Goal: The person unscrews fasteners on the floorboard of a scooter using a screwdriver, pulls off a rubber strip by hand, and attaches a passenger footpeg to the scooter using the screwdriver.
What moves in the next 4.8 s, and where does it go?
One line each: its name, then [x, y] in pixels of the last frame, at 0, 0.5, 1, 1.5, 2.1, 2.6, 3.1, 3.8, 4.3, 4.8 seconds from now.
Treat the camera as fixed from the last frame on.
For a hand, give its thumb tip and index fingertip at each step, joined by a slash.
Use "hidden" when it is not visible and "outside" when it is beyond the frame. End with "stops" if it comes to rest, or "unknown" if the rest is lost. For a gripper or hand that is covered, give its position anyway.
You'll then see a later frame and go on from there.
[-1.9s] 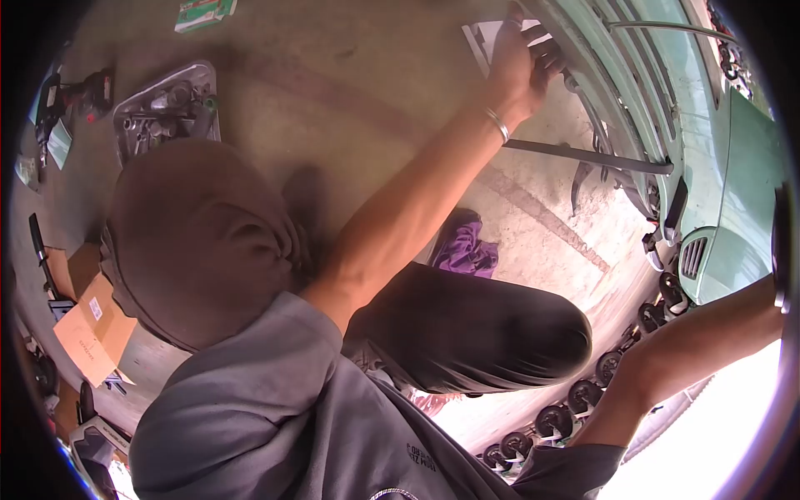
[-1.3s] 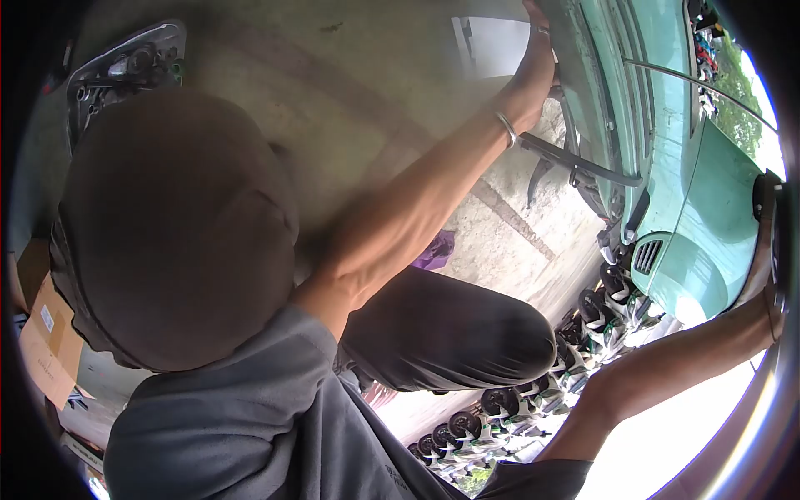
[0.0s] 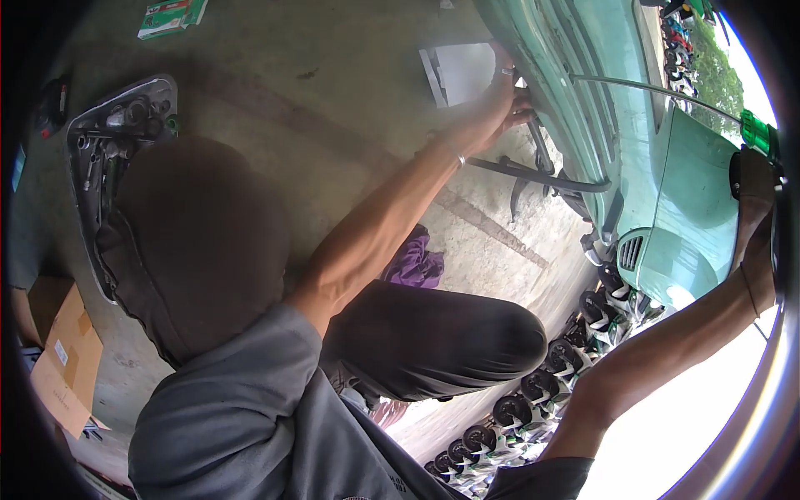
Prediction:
long screwdriver with green and black handle: [704, 105] [706, 105] [707, 116] [707, 122] [711, 118] [725, 111] [758, 134] [756, 158] [761, 143] [727, 102]
left hand: [498, 42]/[535, 72] [512, 63]/[535, 77] [461, 18]/[519, 51] outside/[530, 27] outside/[537, 22] outside/[530, 33] [490, 1]/[533, 27] [495, 2]/[537, 23] [482, 4]/[521, 16] [479, 4]/[513, 12]

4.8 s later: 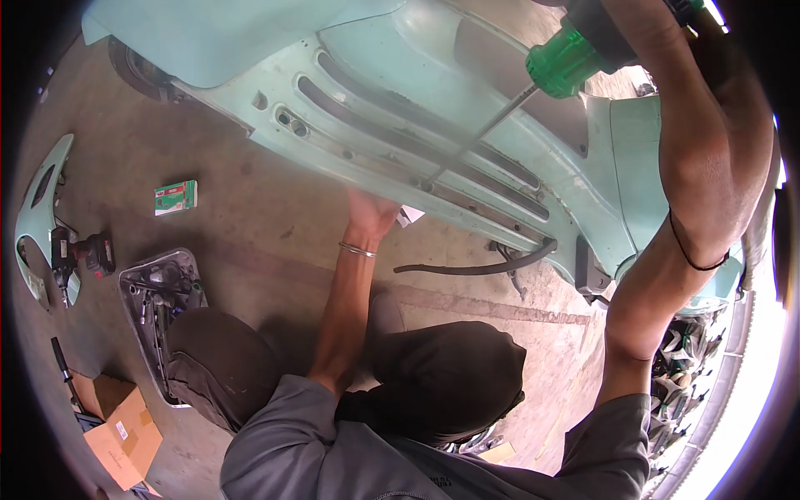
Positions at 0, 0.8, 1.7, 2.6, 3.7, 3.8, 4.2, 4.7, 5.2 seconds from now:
long screwdriver with green and black handle: [532, 89] [515, 96] [546, 101] [538, 93] [544, 93] [540, 89] [544, 94] [594, 147] [560, 113]
left hand: [343, 157]/[384, 137] [340, 154]/[390, 130] [327, 160]/[398, 131] [324, 167]/[398, 136] [329, 165]/[403, 137] [329, 165]/[403, 137] [329, 165]/[403, 137] [328, 166]/[403, 136] [334, 161]/[400, 139]
right hand: [638, 66]/[635, 49] [648, 84]/[647, 65] [663, 88]/[659, 67] [664, 100]/[663, 74] [659, 112]/[658, 83] [657, 114]/[655, 84] [665, 132]/[664, 100] [657, 144]/[657, 118] [670, 164]/[669, 126]

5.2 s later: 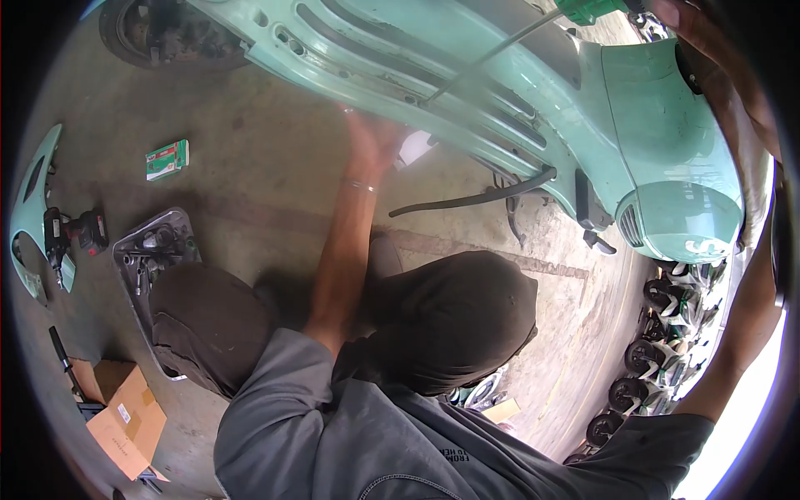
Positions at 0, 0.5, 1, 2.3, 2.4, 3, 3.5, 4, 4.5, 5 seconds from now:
long screwdriver with green and black handle: [548, 19] [542, 23] [565, 24] [553, 19] [551, 14] [561, 14] outside outside outside outside
right hand: [657, 61]/[650, 31] [647, 37]/[638, 8] [634, 6]/outside outside outside unknown

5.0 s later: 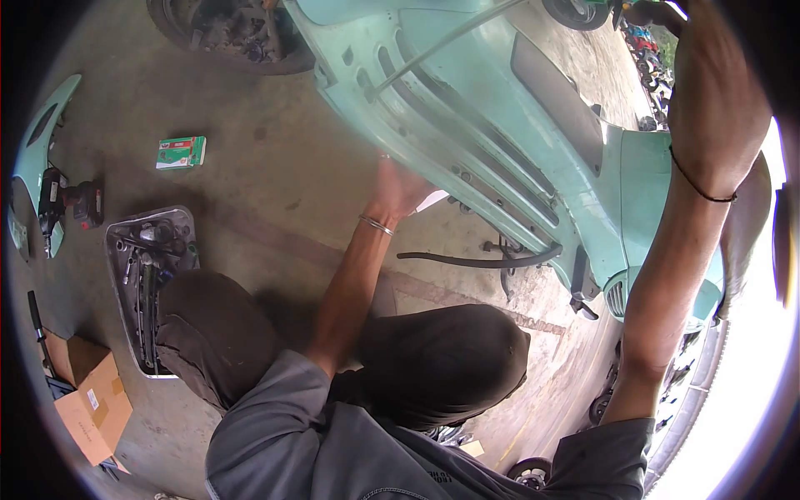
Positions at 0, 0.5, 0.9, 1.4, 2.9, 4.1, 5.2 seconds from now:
long screwdriver with green and black handle: [469, 25] outside outside outside outside outside [380, 48]
left hand: [387, 125]/[441, 120] [372, 127]/[439, 120] [368, 130]/[430, 123] [369, 130]/[436, 120] [379, 129]/[438, 126] [378, 130]/[437, 129] [367, 132]/[438, 121]

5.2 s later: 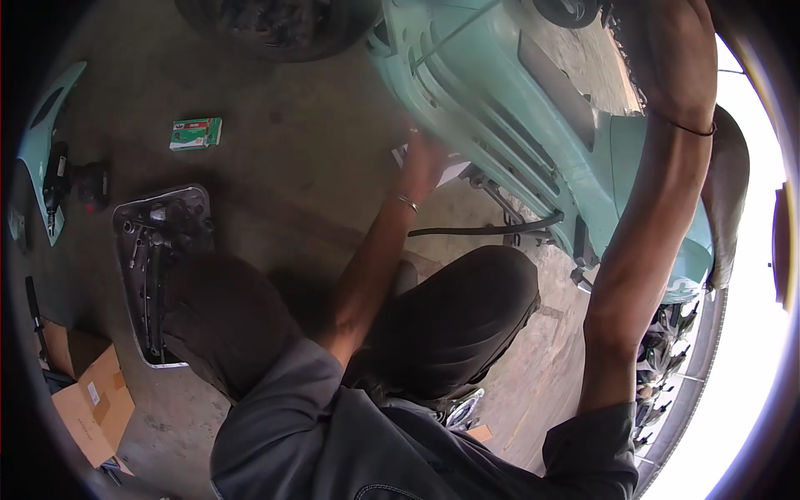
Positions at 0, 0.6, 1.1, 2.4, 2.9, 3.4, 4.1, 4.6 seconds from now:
long screwdriver with green and black handle: [465, 25] [580, 110] [615, 123] [610, 114] [604, 113] [602, 140] [578, 131] [599, 113]
left hand: [400, 105]/[455, 102] [491, 167]/[478, 134] [497, 164]/[487, 136] [504, 164]/[496, 133] [504, 164]/[493, 137] [500, 165]/[481, 134] [496, 164]/[479, 133] [501, 163]/[487, 136]

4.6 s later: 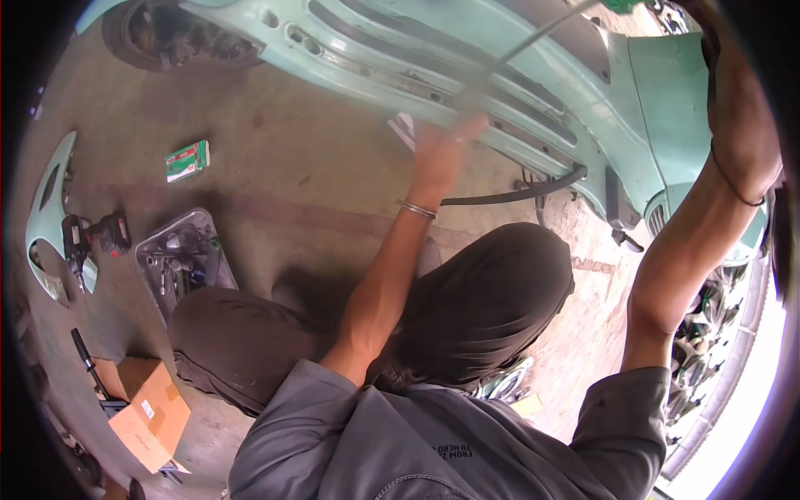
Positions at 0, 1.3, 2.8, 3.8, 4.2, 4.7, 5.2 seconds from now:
long screwdriver with green and black handle: [569, 15] [596, 20] hidden hidden hidden hidden hidden
small silver screw: hidden hidden hidden hidden [557, 87] [505, 85] [450, 98]
left hand: [480, 119]/[460, 88] [481, 120]/[461, 84] [474, 115]/[460, 80] [482, 120]/[463, 84] [475, 132]/[462, 105] [471, 148]/[460, 130] [474, 131]/[468, 123]

